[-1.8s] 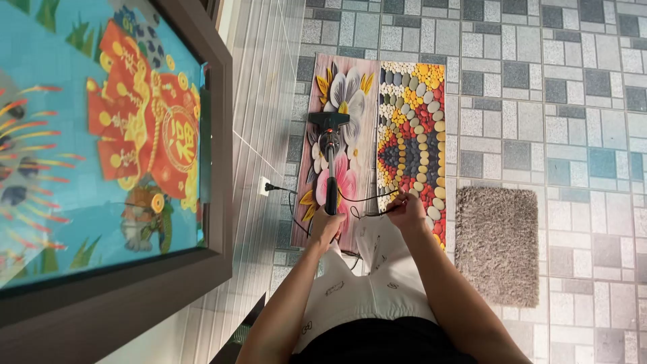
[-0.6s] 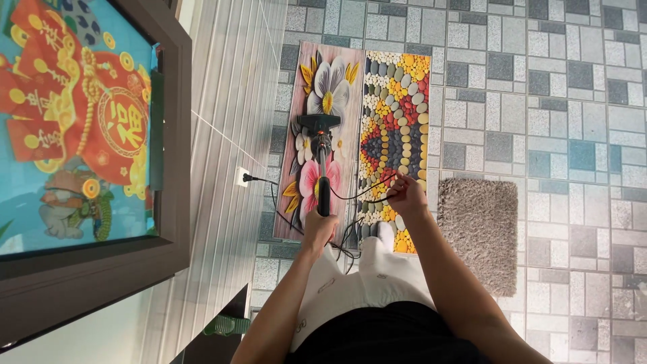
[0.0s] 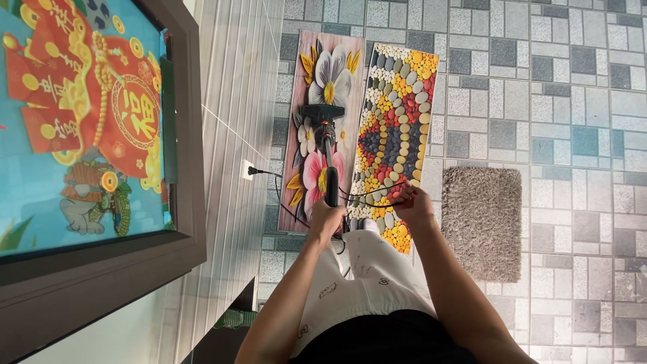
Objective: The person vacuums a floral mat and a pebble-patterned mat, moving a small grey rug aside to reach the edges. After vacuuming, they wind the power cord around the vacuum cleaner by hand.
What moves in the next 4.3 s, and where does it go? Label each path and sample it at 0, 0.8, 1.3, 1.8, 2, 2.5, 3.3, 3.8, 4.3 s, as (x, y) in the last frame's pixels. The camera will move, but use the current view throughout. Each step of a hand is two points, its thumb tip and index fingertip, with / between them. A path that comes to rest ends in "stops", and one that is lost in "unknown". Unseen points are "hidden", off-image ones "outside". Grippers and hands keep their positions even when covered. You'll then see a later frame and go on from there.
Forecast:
black stick vacuum cleaner: (327, 141) (353, 100) (385, 43) (395, 41) (406, 67) (416, 121) (434, 44) (446, 37) (457, 96)
black power cord: (376, 204) (410, 175) (446, 140) (449, 128) (434, 143) (377, 207) (362, 192) (342, 117) (385, 188)
left hand: (344, 209)/(339, 207) (365, 176)/(361, 172) (402, 105)/(399, 107) (413, 107)/(407, 103) (423, 131)/(416, 129) (437, 189)/(426, 182) (409, 179)/(394, 185) (341, 119)/(330, 133) (416, 148)/(404, 157)
right hand: (408, 185)/(407, 181) (434, 156)/(433, 151) (452, 110)/(454, 114) (451, 104)/(444, 106) (433, 111)/(425, 120) (413, 164)/(409, 179) (439, 74)/(444, 82) (459, 78)/(463, 85) (481, 150)/(486, 157)

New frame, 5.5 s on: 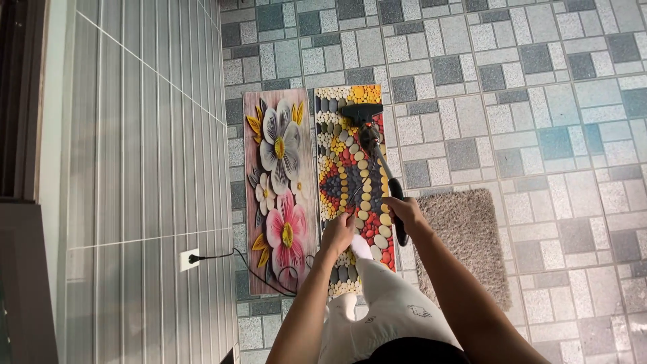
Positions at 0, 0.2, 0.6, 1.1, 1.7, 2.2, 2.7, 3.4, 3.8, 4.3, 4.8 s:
black stick vacuum cleaner: (373, 144) (374, 122) (375, 111) (364, 180) (354, 245) (370, 176) (374, 117) (375, 99) (378, 153) (383, 224) (381, 197)
black power cord: (289, 276) (293, 267) (293, 268) (276, 300) (271, 308) (280, 298) (289, 279) (293, 274) (286, 295) (281, 310) (282, 301)
left hand: (354, 217)/(351, 222) (356, 205)/(355, 212) (350, 205)/(353, 214) (332, 233)/(337, 240) (345, 250)/(349, 255) (344, 229)/(351, 234) (345, 208)/(352, 211) (357, 198)/(364, 201) (366, 220)/(371, 224) (373, 246)/(377, 250) (369, 241)/(374, 245)
right hand: (384, 200)/(390, 207) (380, 178)/(385, 185) (378, 160)/(385, 167) (384, 219)/(388, 226) (380, 284)/(389, 292) (392, 203)/(402, 212) (383, 145)/(394, 152) (389, 131)/(400, 136) (403, 197)/(414, 203) (420, 278)/(426, 285) (413, 246)/(421, 254)

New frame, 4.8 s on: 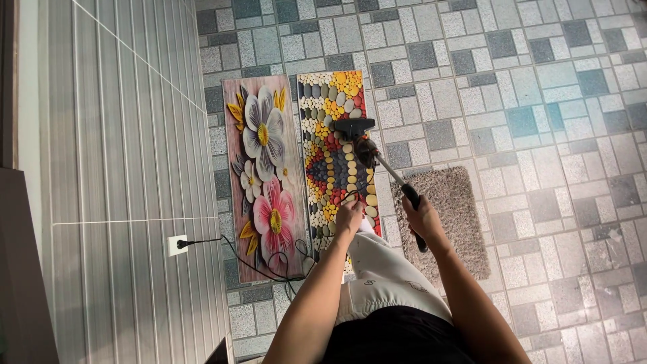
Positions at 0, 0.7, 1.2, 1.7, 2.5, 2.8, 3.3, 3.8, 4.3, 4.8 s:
black stick vacuum cleaner: (371, 156) (379, 76) (382, 114) (388, 191) (396, 186) (401, 157) (390, 94) (387, 103) (391, 165) (396, 190)
black power cord: (279, 264) (307, 243) (299, 262) (293, 287) (296, 282) (300, 272) (307, 254) (307, 268) (299, 285) (296, 283)
left hand: (361, 201)/(364, 207) (364, 173)/(367, 180) (357, 190)/(362, 195) (371, 221)/(371, 226) (368, 210)/(372, 214) (366, 196)/(369, 199) (357, 185)/(361, 190) (359, 188)/(362, 192) (375, 211)/(376, 213) (379, 211)/(379, 213)
right hand: (403, 198)/(410, 207) (397, 113)/(406, 120) (402, 155)/(410, 157) (421, 244)/(428, 247) (424, 194)/(432, 205) (422, 161)/(430, 173) (405, 126)/(416, 128) (411, 143)/(418, 132) (429, 219)/(437, 206) (442, 249)/(447, 237)

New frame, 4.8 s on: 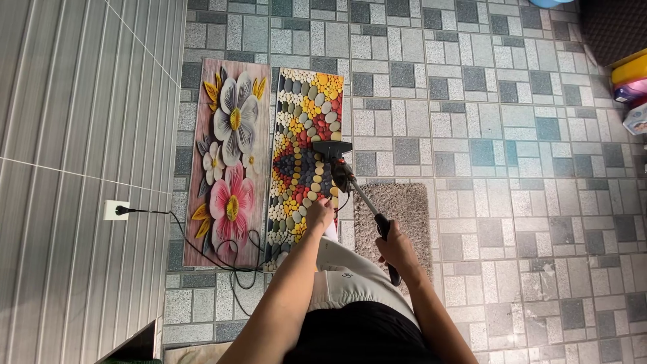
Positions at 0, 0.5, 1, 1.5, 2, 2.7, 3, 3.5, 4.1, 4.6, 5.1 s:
black stick vacuum cleaner: (347, 179) (346, 138) (340, 89) (340, 101) (343, 158) (351, 164) (354, 122) (348, 69) (355, 32) (349, 5) outside
black power cord: (235, 259) (238, 249) (239, 245) (239, 255) (236, 266) (241, 256) (254, 244) (265, 218) (265, 152) (276, 127) (296, 113)
left hand: (330, 200)/(330, 203) (325, 185)/(324, 190) (306, 175)/(305, 179) (307, 176)/(308, 181) (327, 197)/(327, 203) (341, 198)/(340, 203) (344, 175)/(344, 182) (334, 131)/(334, 136) (340, 48)/(341, 58) (334, 40)/(335, 47) (345, 30)/(343, 38)
right hand: (380, 241)/(387, 230) (378, 194)/(385, 184) (367, 132)/(375, 124) (362, 145)/(372, 135) (370, 216)/(378, 205) (394, 226)/(398, 213) (395, 177)/(399, 163) (384, 121)/(386, 106) (446, 67)/(439, 53) (446, 14)/(435, 5) outside

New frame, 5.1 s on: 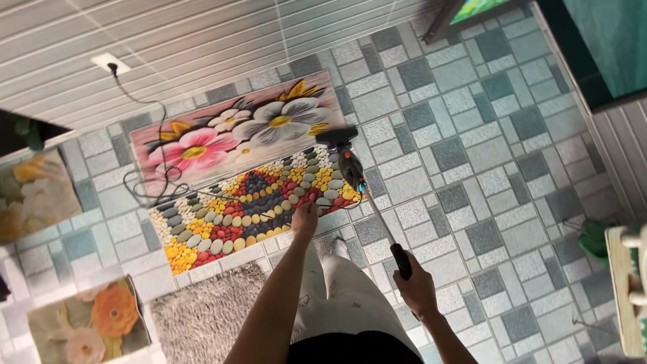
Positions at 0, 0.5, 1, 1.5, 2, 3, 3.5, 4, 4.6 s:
black stick vacuum cleaner: (355, 174) (328, 126) (321, 95) (335, 134) (362, 197) (332, 149) (310, 110) (326, 161) (359, 231)
black power cord: (167, 189) (153, 183) (149, 170) (156, 189) (177, 209) (160, 196) (148, 186) (157, 197) (178, 214)
left hand: (316, 202)/(315, 203) (294, 185)/(295, 187) (292, 166)/(295, 170) (314, 186)/(314, 188) (332, 230)/(331, 229) (306, 207)/(307, 209) (287, 194)/(289, 197) (308, 204)/(307, 203) (338, 235)/(337, 234)
right hand: (395, 271)/(401, 252) (358, 183)/(366, 169) (354, 151)/(363, 140) (369, 196)/(377, 184) (401, 272)/(408, 253) (370, 211)/(376, 198) (340, 153)/(345, 148) (365, 219)/(370, 206) (416, 302)/(414, 280)

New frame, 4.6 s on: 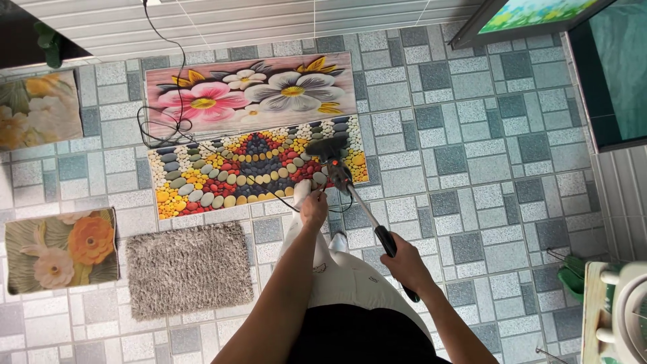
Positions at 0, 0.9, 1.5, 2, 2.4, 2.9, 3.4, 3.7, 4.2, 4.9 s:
black stick vacuum cleaner: (344, 180) (284, 102) (272, 80) (311, 136) (331, 159) (289, 108) (229, 63) (239, 66) (267, 75) (254, 66)
black power cord: (174, 129) (129, 79) (131, 75) (168, 116) (176, 127) (137, 82) (91, 72) (153, 192) (187, 56) (187, 56)
left hand: (323, 191)/(323, 192) (279, 156)/(281, 162) (270, 152)/(273, 157) (301, 183)/(302, 186) (312, 198)/(312, 202) (292, 165)/(294, 170) (244, 162)/(247, 166) (303, 278)/(304, 281) (295, 138)/(297, 149) (276, 77)/(271, 81)
right hand: (382, 256)/(386, 238) (324, 160)/(330, 149) (307, 137)/(315, 140) (356, 196)/(363, 191) (390, 216)/(397, 215) (346, 159)/(355, 153) (272, 100)/(279, 102) (285, 93)/(293, 93) (300, 96)/(302, 106) (351, 104)/(382, 106)

